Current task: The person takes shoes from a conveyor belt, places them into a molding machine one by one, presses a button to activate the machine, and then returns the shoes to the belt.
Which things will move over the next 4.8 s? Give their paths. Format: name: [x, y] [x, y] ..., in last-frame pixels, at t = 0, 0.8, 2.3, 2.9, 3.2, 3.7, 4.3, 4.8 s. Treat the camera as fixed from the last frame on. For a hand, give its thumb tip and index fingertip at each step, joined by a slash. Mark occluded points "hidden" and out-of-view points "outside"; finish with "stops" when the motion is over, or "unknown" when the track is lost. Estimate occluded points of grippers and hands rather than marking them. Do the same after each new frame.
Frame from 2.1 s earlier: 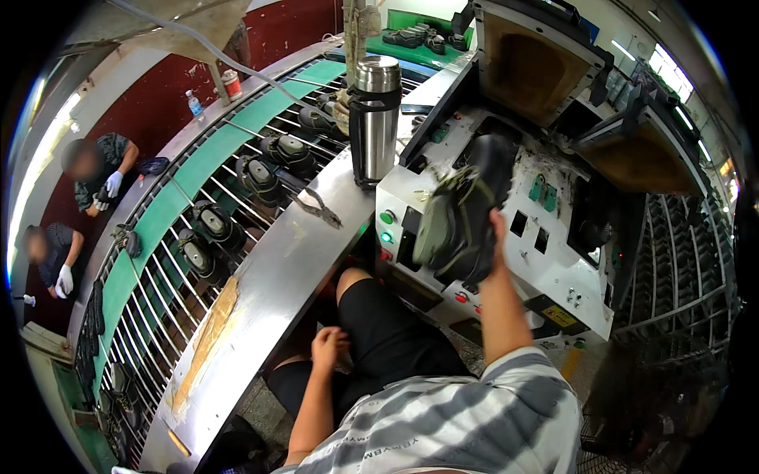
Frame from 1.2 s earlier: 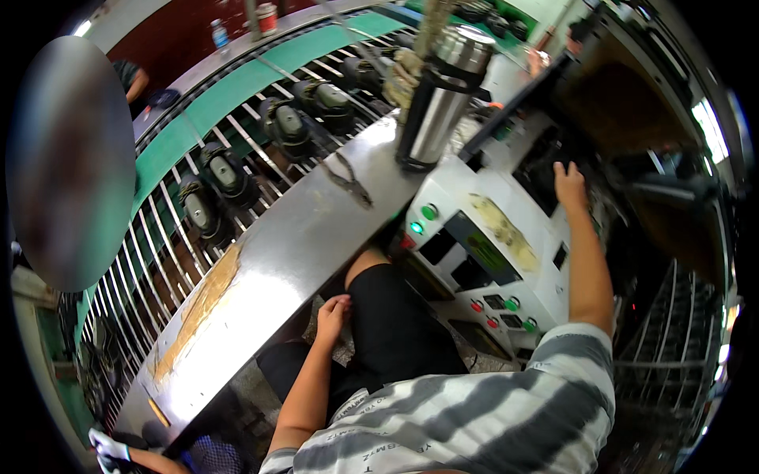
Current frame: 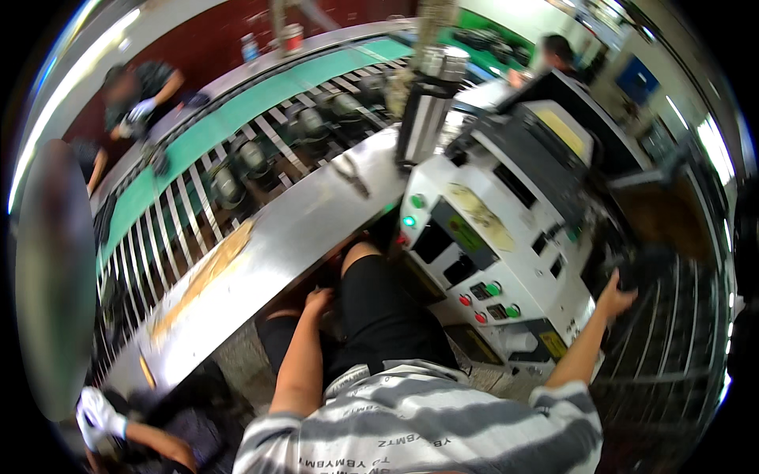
black shoe on green last: [638, 278] [269, 256] [195, 209] stops
black shoe on green last: hidden [121, 197] [121, 197] [136, 259] [134, 254] [206, 369] [593, 295] [609, 267]
left hand: [330, 289]/[332, 291] [247, 293]/[275, 262] [230, 271]/[218, 262] [165, 253]/[162, 239] [155, 263]/[147, 248] [161, 324]/[183, 295] [426, 303]/[421, 302] [421, 294]/[416, 293]
right hand: [617, 267]/[635, 277] [378, 307]/[362, 256] [322, 257]/[323, 257] [252, 278]/[248, 265] [244, 278]/[243, 266] [255, 301]/[222, 325] [606, 306]/[614, 283] [615, 246]/[634, 244]

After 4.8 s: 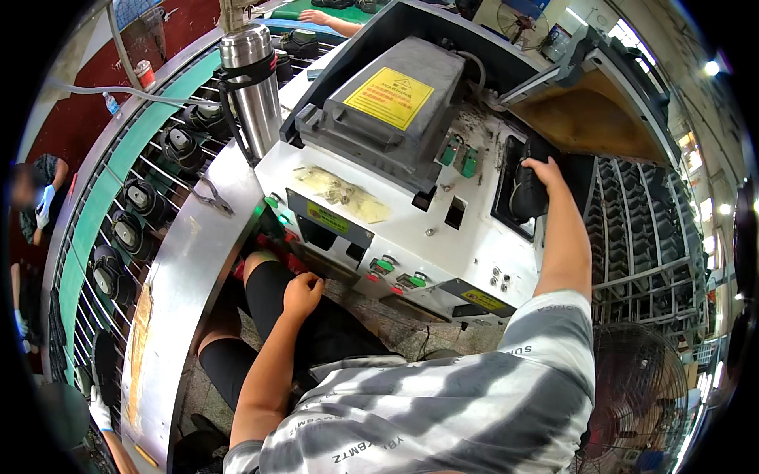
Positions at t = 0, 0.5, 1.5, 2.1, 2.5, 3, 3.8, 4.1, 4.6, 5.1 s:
black shoe on green last: hidden hidden [374, 106] [406, 84] [362, 148] [125, 327] [105, 297] stops
black shoe on green last: [106, 365] [106, 365] [106, 365] [106, 365] [106, 365] [106, 365] [106, 365] [103, 357] [101, 371] [123, 384]
left hand: [321, 282]/[317, 282] [351, 291]/[348, 288] [362, 279]/[363, 281] [339, 264]/[343, 265] [291, 280]/[298, 270] [137, 373]/[133, 343] [119, 313]/[100, 315] [119, 374]/[98, 369] [104, 376]/[90, 375] [143, 399]/[148, 368]
right hand: [528, 164]/[552, 156] [514, 219]/[532, 205] [347, 152]/[363, 126] [383, 98]/[437, 94] [324, 164]/[368, 149] [184, 297]/[185, 284] [237, 299]/[239, 299] [234, 300]/[236, 300] [231, 303]/[234, 302] [177, 345]/[164, 323]

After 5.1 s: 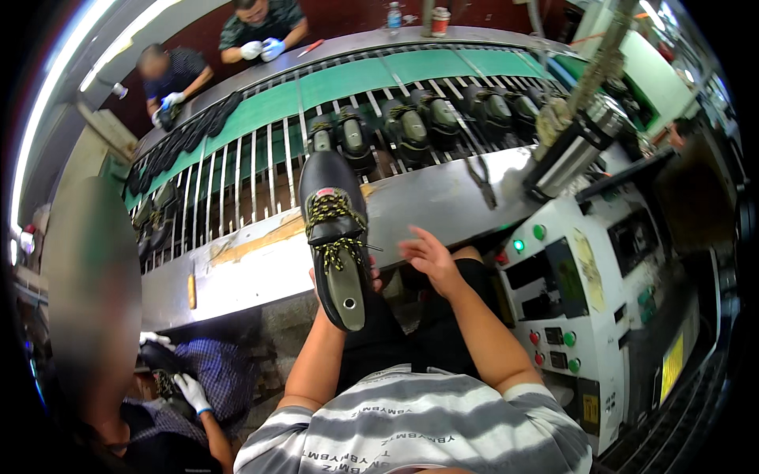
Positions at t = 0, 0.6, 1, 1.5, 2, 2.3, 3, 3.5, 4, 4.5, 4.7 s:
black shoe on green last: [661, 349] [661, 349] [661, 349] [661, 349] [661, 349] [661, 349] [674, 345] [642, 397] [459, 236] [281, 174] [284, 169]
black shoe on green last: [336, 237] [619, 252] [653, 236] [634, 238] [653, 248] [653, 248] [653, 248] hidden hidden hidden hidden
left hand: [320, 262]/[360, 246] [387, 242]/[387, 246] [358, 241]/[359, 244] [354, 241]/[356, 245] [405, 234]/[405, 228] [518, 232]/[516, 229] [390, 222]/[392, 222] [399, 237]/[400, 234] [377, 273]/[419, 238] [277, 182]/[262, 169] [289, 177]/[266, 162]
right hand: [418, 259]/[412, 232] [625, 258]/[621, 250] [659, 221]/[677, 233] [642, 219]/[658, 235] [608, 282]/[615, 278] [634, 349]/[640, 348] [665, 342]/[672, 362] [632, 370]/[638, 381] [496, 326]/[495, 284] [410, 283]/[408, 271] [374, 251]/[374, 242]

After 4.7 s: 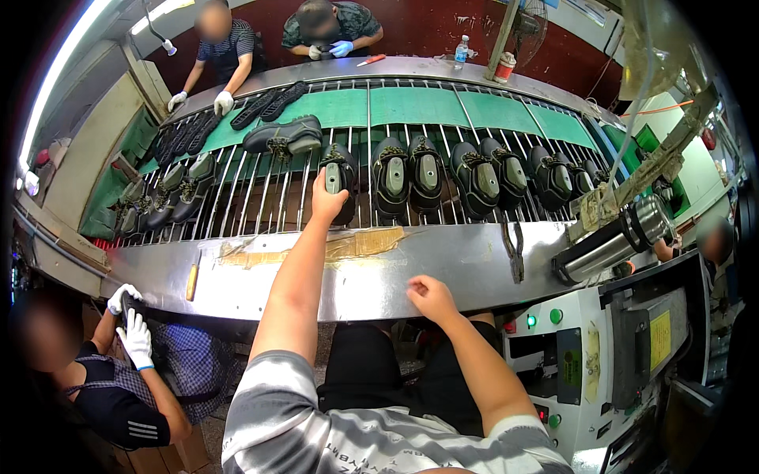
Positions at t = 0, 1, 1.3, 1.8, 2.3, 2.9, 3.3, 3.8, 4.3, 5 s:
black shoe on green last: [285, 136] [286, 144] [283, 142] [266, 251] [444, 398] [643, 466] [630, 441] stops
left hand: [339, 191]/[319, 167] [305, 147]/[306, 149] [290, 151]/[294, 152] [264, 280]/[262, 286] [387, 409]/[396, 403] [502, 384]/[500, 391] [502, 369]/[501, 378] [488, 376]/[497, 381] [484, 376]/[490, 382] [494, 404]/[495, 402]
right hand: [406, 293]/[408, 284] [382, 261]/[387, 263] [380, 261]/[385, 262] [366, 258]/[373, 258] [466, 406]/[460, 361] [648, 465]/[650, 472] [640, 432]/[645, 447] [636, 441]/[644, 445] [635, 440]/[642, 444] outside

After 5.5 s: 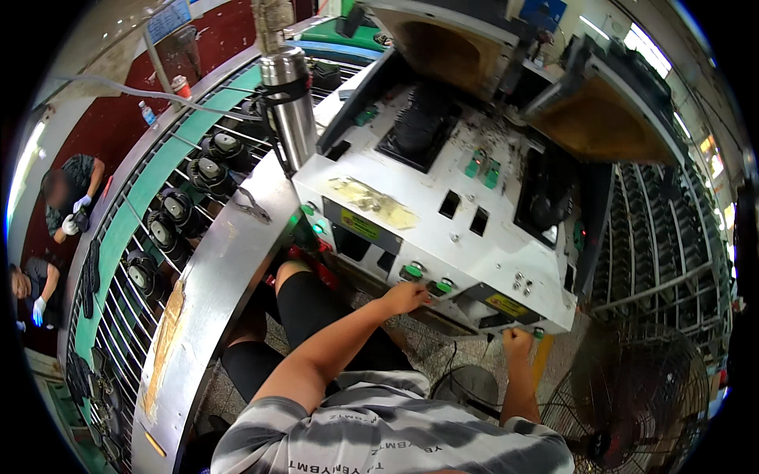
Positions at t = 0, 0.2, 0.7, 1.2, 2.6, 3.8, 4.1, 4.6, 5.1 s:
black shoe on green last: [421, 122] [421, 122] [427, 122] [442, 96] [135, 306] stops
black shoe on green last: hidden hidden hidden [117, 249] [117, 249] [118, 233] [113, 262] [212, 271] [411, 135]
left hand: [423, 296]/[421, 297] [393, 294]/[391, 295] [380, 270]/[384, 271] [343, 252]/[347, 257] [145, 314]/[131, 318] [119, 237]/[105, 231] [105, 294]/[104, 286] [214, 303]/[250, 299] [216, 310]/[220, 310]
right hand: [504, 328]/[507, 337] [417, 309]/[422, 312] [399, 108]/[440, 94] [410, 121]/[454, 113] [209, 272]/[207, 262] [203, 275]/[200, 270] [202, 276]/[197, 268] [220, 287]/[185, 282] [414, 125]/[442, 110]

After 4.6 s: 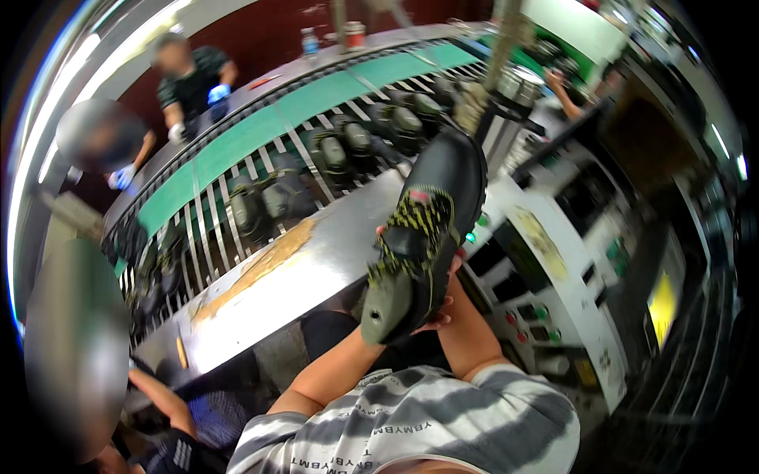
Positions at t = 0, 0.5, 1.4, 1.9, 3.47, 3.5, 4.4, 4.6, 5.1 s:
black shoe on green last: hidden hidden hidden [644, 301] [350, 262] [325, 260] [240, 288] [225, 262] [224, 228]
black shoe on green last: [425, 235] [592, 202] [592, 189] [588, 190] hidden hidden hidden hidden hidden
left hand: [391, 259]/[442, 274] [348, 257]/[352, 259] [345, 257]/[347, 259] [463, 218]/[465, 212] [298, 308]/[327, 274] [287, 315]/[310, 282] [267, 312]/[232, 307] [244, 279]/[217, 275] [246, 249]/[218, 242]
right hand: [437, 255]/[393, 230] [603, 199]/[618, 195] [578, 206]/[595, 200] [629, 304]/[643, 299] [391, 310]/[384, 277] [381, 311]/[374, 281] [417, 270]/[417, 269] [413, 271]/[413, 270] [277, 269]/[278, 267]

